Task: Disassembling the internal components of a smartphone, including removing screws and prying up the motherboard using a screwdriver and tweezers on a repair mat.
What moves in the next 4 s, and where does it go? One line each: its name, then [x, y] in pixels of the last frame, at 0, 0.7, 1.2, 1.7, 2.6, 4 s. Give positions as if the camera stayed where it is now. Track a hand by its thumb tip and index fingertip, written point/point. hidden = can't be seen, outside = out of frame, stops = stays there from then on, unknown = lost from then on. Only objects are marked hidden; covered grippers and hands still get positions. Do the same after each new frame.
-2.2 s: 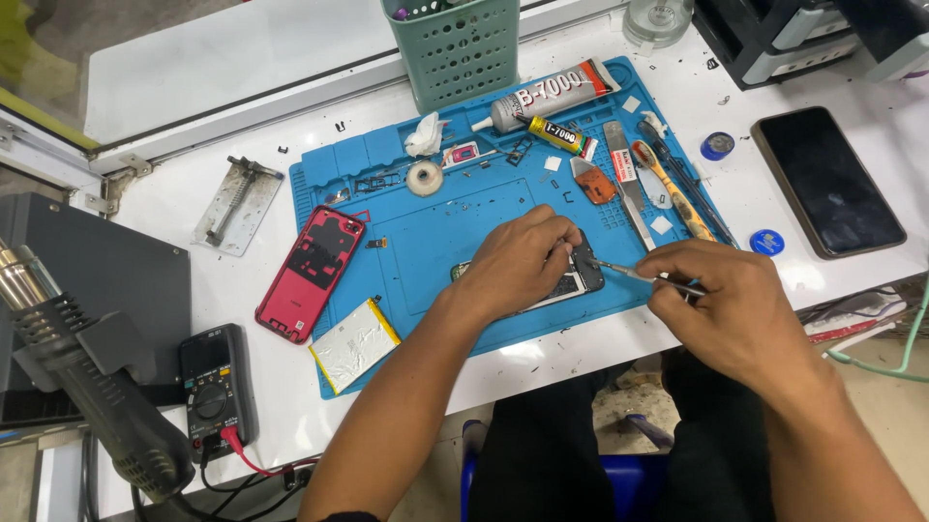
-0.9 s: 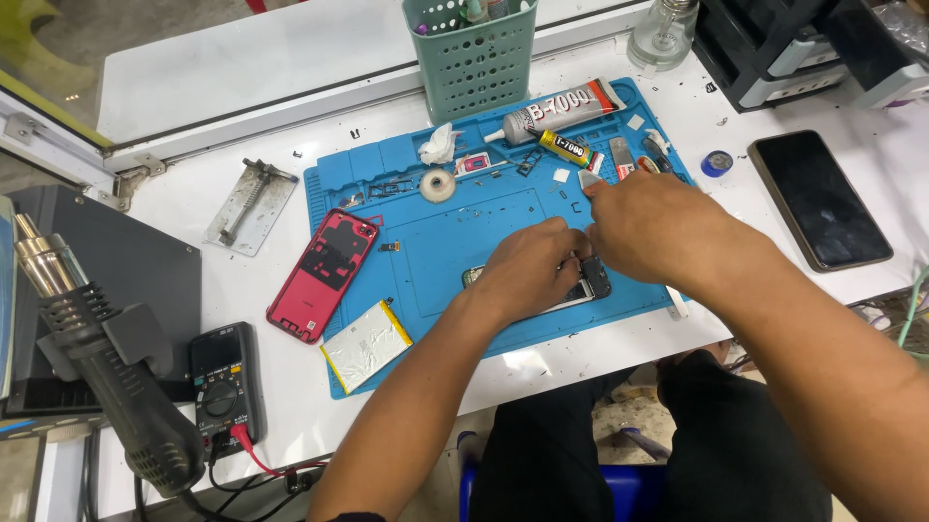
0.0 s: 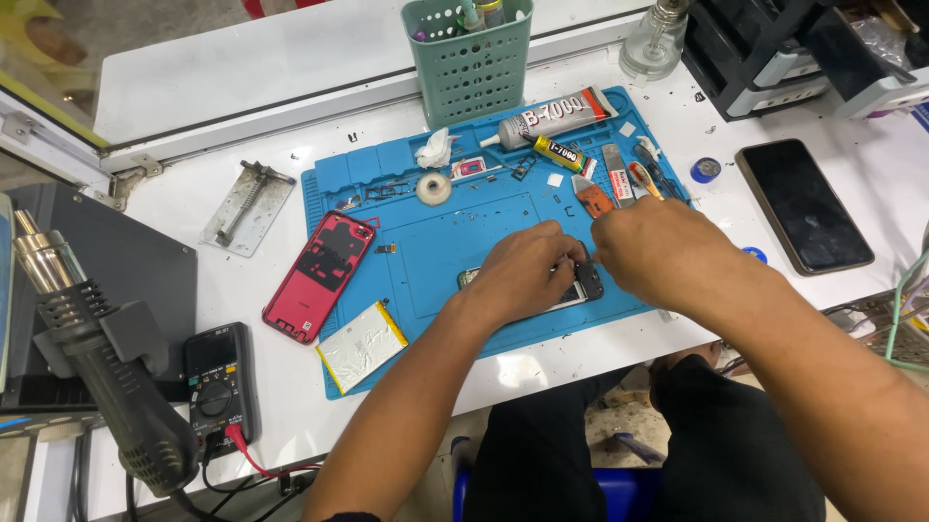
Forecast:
left hand: [566, 263]/[578, 263] [570, 266]/[578, 265] [572, 256]/[573, 262] [568, 250]/[568, 260] [460, 208]/[470, 212] [595, 313]/[576, 251]
right hand: [628, 255]/[618, 245] [627, 266]/[619, 246] [625, 257]/[633, 270] [634, 255]/[632, 249] [611, 219]/[614, 226] [613, 229]/[619, 234]

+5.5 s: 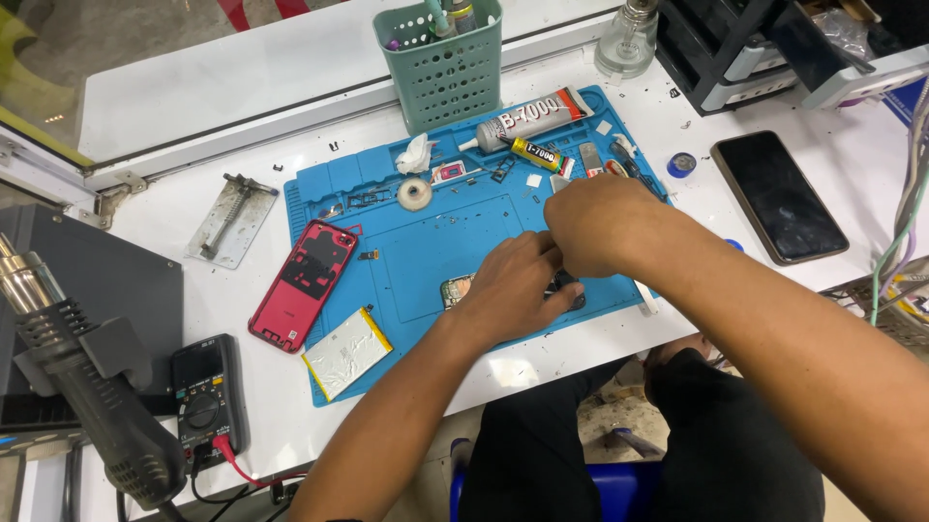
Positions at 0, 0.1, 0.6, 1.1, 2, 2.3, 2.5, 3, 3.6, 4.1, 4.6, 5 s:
left hand: [578, 288]/[561, 284] [579, 287]/[561, 282] [576, 281]/[566, 268] [551, 250]/[570, 241] [564, 264]/[565, 258] [561, 270]/[561, 264] [564, 271]/[565, 266] [566, 274]/[555, 280] [565, 270]/[554, 282] [567, 276]/[562, 282] [565, 274]/[565, 281] [566, 270]/[572, 270]
right hand: [585, 252]/[586, 249] [581, 256]/[590, 252] [584, 249]/[584, 253] [608, 235]/[604, 239] [592, 237]/[590, 240] [581, 237]/[582, 238] [585, 238]/[593, 239] [578, 257]/[574, 248] [581, 247]/[580, 248] [584, 256]/[588, 252] [589, 258]/[593, 253] [608, 237]/[604, 244]

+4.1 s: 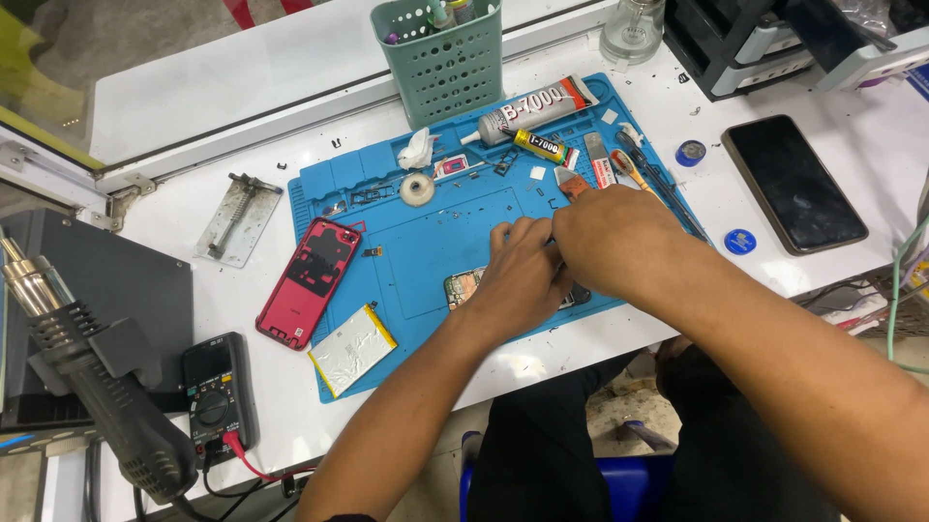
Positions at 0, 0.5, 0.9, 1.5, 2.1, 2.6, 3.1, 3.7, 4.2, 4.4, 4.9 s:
left hand: [571, 270]/[565, 277] [569, 269]/[569, 275] [570, 264]/[576, 264] [568, 265]/[575, 264] [568, 265]/[581, 262] [573, 268]/[581, 264] [570, 268]/[580, 262] [573, 269]/[579, 266] [509, 212]/[511, 214] [504, 212]/[504, 215] [491, 208]/[494, 208]
right hand: [588, 250]/[592, 246] [592, 252]/[597, 246] [611, 231]/[608, 237] [623, 245]/[619, 250] [606, 258]/[617, 267] [611, 261]/[619, 271] [613, 258]/[624, 275] [609, 263]/[622, 276] [620, 240]/[617, 262] [620, 243]/[609, 238] [615, 239]/[604, 236]

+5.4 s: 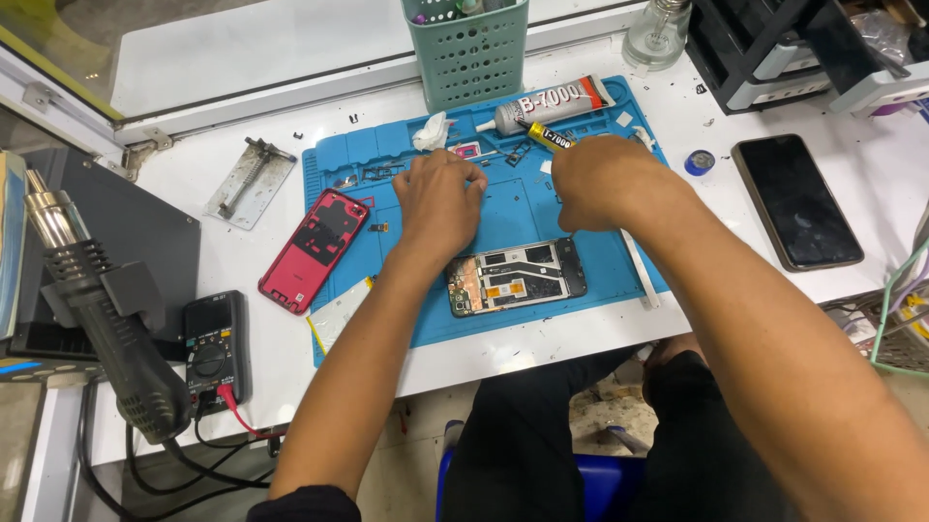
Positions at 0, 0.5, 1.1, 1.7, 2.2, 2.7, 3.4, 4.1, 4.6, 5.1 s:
left hand: [478, 184]/[481, 188] [458, 195]/[465, 196] [536, 226]/[543, 224] [576, 281]/[559, 239] [576, 277]/[559, 238] [575, 276]/[559, 241] [569, 270]/[560, 241] stops
right hand: [576, 208]/[580, 205] [593, 202]/[593, 205] [602, 198]/[601, 207] [574, 208]/[579, 207] [587, 195]/[585, 200] [577, 202]/[576, 199] [584, 198]/[583, 200] [596, 206]/[601, 212] [573, 203]/[578, 205] [593, 203]/[595, 212]

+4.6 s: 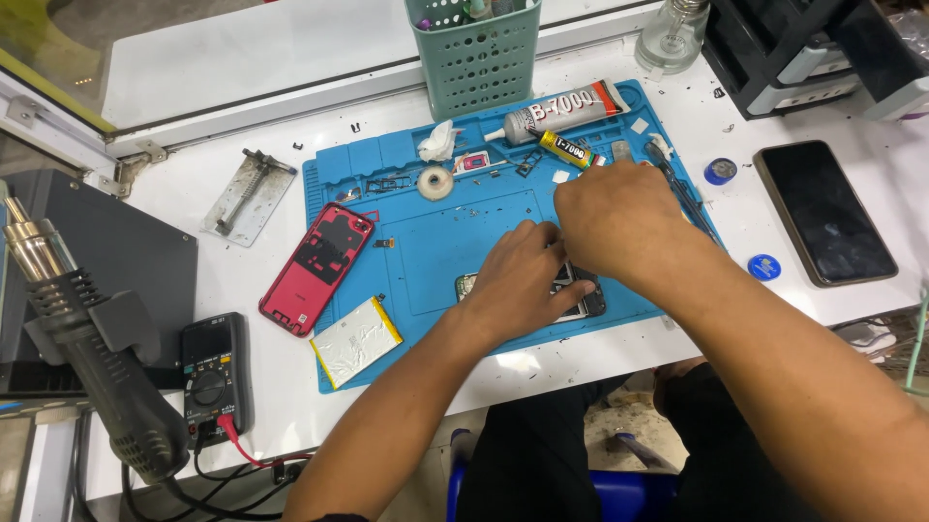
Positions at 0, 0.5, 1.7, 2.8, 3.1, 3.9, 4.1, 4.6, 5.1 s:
thin metal precision tool: hidden hidden hidden [621, 270] [644, 284] [648, 290] [647, 290] stops
left hand: [588, 288]/[570, 262] [587, 287]/[573, 256] [585, 286]/[575, 241] [592, 287]/[586, 251] [592, 285]/[587, 247] [577, 264]/[582, 261] [579, 263]/[582, 261] [577, 267]/[575, 269] [579, 250]/[563, 254]
right hand: [592, 219]/[597, 221] [614, 219]/[616, 228] [616, 222]/[614, 231] [629, 277]/[627, 274] [637, 286]/[629, 270] [648, 289]/[642, 276] [644, 287]/[639, 277] [643, 289]/[639, 278] [637, 292]/[635, 280]

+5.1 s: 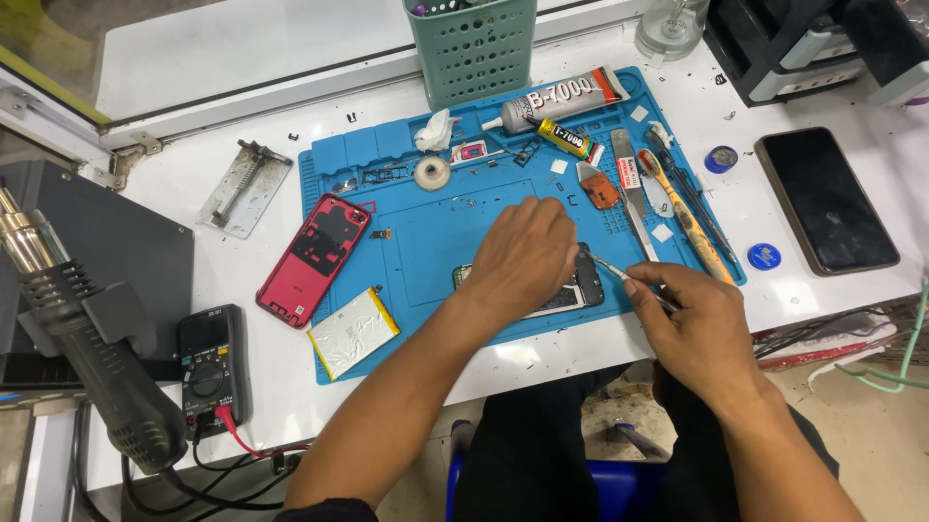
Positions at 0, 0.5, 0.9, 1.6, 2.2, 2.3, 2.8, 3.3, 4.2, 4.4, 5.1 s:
thin metal precision tool: [637, 284] [623, 264] [602, 254] hidden hidden hidden hidden hidden hidden hidden hidden
left hand: [574, 241]/[558, 245] [481, 197]/[494, 186] [465, 190]/[472, 189] [449, 199]/[457, 205] [456, 200]/[461, 206] [457, 197]/[461, 206] [541, 212]/[523, 231] [588, 316]/[561, 246] [593, 305]/[557, 257] [593, 304]/[556, 255] [591, 296]/[558, 253]
right hand: [632, 283]/[631, 271] [619, 267]/[611, 264] [617, 260]/[608, 253] [579, 213]/[582, 216] [584, 199]/[590, 205] [585, 202]/[592, 206] [588, 215]/[592, 208] [583, 224]/[582, 214] [579, 226]/[581, 214] [580, 223]/[583, 214] [588, 213]/[591, 206]

